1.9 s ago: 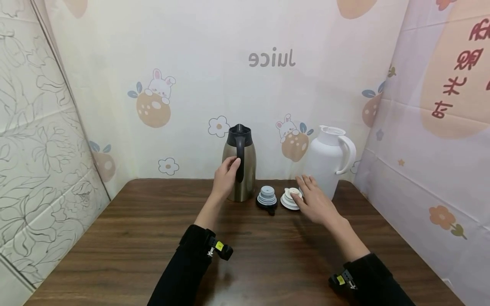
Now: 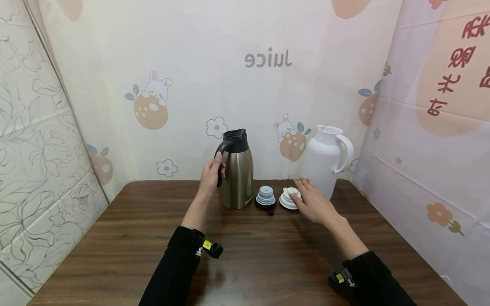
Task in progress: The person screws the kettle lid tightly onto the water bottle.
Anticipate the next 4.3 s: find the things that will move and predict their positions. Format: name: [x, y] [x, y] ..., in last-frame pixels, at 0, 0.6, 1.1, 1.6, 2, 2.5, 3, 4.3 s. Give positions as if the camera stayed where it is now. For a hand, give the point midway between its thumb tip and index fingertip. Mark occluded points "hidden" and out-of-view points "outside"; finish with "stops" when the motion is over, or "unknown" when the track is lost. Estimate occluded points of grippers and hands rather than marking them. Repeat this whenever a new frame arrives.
stainless steel thermos kettle: [236, 172] [234, 175] [230, 183] [227, 188] [227, 194] [227, 197] stops
left hand: [228, 160] [223, 164] [212, 168] [203, 172] [198, 176] [197, 178] stops

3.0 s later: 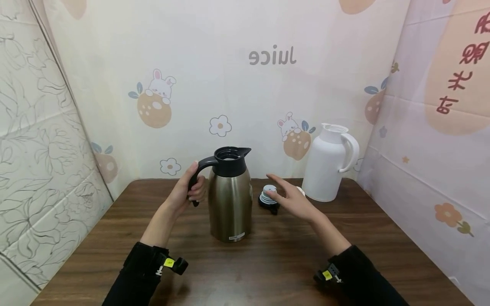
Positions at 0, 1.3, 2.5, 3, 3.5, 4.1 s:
right hand: [274, 183] [258, 189] [267, 188] [274, 185] [275, 184] [272, 189]

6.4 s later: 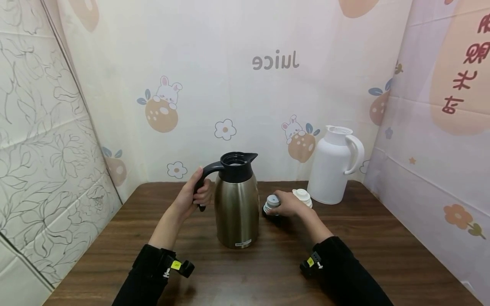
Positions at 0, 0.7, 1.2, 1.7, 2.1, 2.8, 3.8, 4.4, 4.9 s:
black and gray kettle lid: [273, 206] [272, 200] [272, 192] [278, 187] [279, 186] [277, 183] [291, 175] [291, 176] [288, 172]
right hand: [278, 206] [277, 198] [277, 186] [283, 181] [285, 178] [292, 172] [302, 163] [301, 163] [298, 159]

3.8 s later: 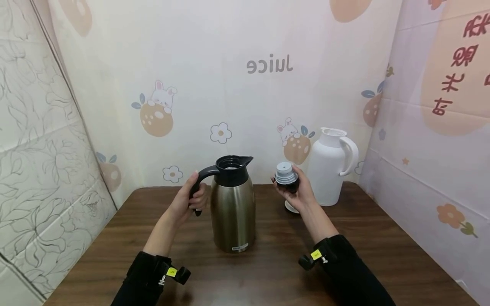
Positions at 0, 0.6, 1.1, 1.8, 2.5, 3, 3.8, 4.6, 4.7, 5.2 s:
black and gray kettle lid: [286, 177] [287, 178] [284, 174] [273, 158] [251, 148] [243, 148] [231, 155] [229, 160] stops
right hand: [298, 165] [297, 164] [294, 161] [278, 147] [251, 141] [240, 141] [226, 153] [221, 161] stops

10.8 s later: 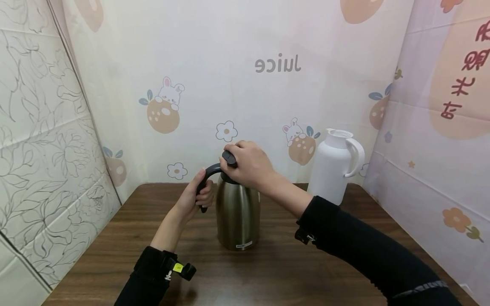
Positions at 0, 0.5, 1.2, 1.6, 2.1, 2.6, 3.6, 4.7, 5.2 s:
right hand: [230, 156] [229, 158] [228, 164] [227, 165] [226, 161] [225, 159] [228, 160] [226, 154] [228, 156]

